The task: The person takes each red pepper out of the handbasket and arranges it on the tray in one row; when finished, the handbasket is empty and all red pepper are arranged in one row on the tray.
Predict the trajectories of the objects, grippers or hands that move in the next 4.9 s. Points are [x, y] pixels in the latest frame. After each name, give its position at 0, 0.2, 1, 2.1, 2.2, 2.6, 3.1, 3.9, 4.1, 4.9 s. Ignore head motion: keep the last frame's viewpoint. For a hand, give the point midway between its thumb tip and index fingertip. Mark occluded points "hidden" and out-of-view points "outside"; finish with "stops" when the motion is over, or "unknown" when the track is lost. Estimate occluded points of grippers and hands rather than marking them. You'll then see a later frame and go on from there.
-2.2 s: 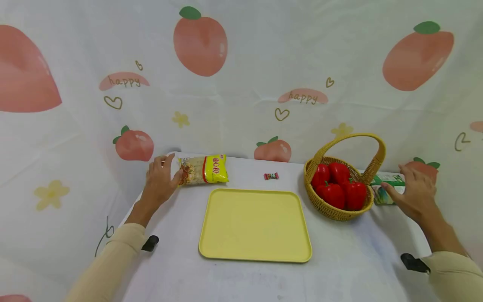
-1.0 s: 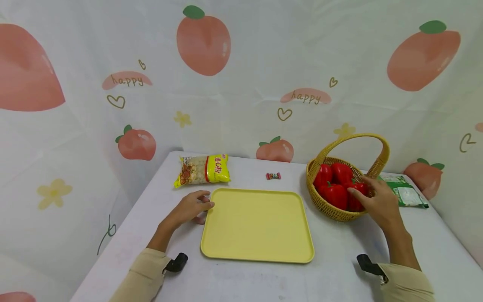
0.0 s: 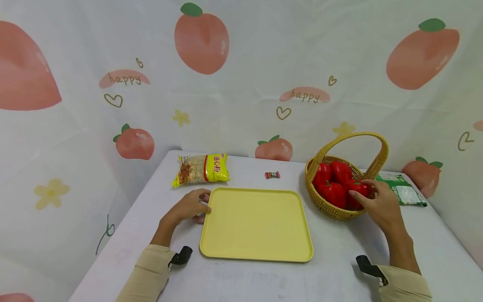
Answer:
red bell pepper: [358, 193] [362, 188] [363, 177] [328, 181] [320, 182] [300, 189] [277, 191] [246, 198] [239, 198] [226, 196]
right hand: [357, 187] [364, 182] [370, 174] [331, 181] [325, 183] [303, 189] [279, 191] [247, 197] [241, 197] [226, 194]

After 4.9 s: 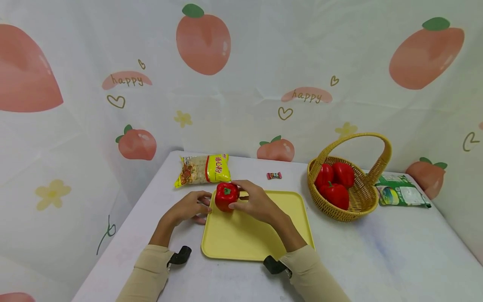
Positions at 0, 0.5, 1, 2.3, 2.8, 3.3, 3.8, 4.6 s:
right hand: [227, 195] [226, 195] [225, 196] [277, 185] [303, 178] [327, 176] [335, 181] [331, 188]

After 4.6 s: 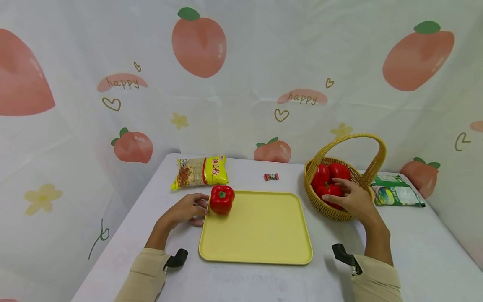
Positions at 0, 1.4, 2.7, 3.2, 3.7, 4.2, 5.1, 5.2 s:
red bell pepper: [331, 195] [334, 186] [274, 187] [259, 192] [251, 198] [247, 201] stops
right hand: [328, 188] [338, 181] [278, 187] [262, 192] [254, 198] [250, 201] stops

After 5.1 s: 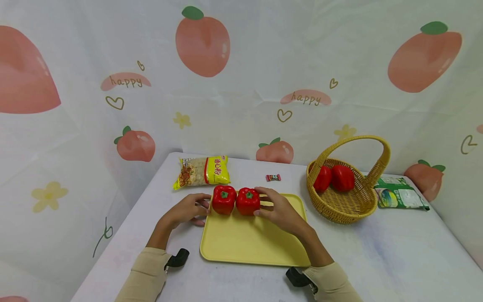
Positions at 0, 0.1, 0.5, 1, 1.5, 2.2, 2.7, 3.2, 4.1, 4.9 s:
right hand: [251, 202] [251, 202] [250, 202] [256, 199] [274, 190] [328, 177] [343, 166] [342, 164] [337, 172] [340, 176]

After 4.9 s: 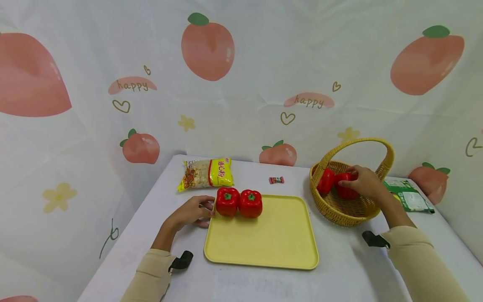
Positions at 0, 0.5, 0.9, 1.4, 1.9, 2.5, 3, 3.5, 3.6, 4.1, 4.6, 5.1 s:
red bell pepper: [347, 185] [349, 186] [351, 187] [347, 187] [336, 190] [312, 196] [294, 198] [283, 200] [281, 201] [278, 203] stops
right hand: [344, 178] [348, 177] [352, 179] [349, 183] [339, 189] [313, 196] [295, 199] [284, 200] [282, 200] [279, 202] stops

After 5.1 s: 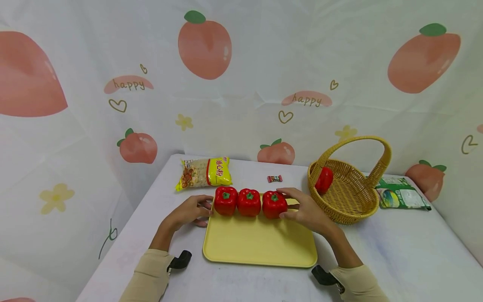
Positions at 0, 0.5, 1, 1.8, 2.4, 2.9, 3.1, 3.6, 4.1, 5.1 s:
right hand: [277, 204] [276, 203] [276, 204] [283, 198] [310, 192] [331, 181] [335, 175] [339, 161] [333, 162] [324, 171]

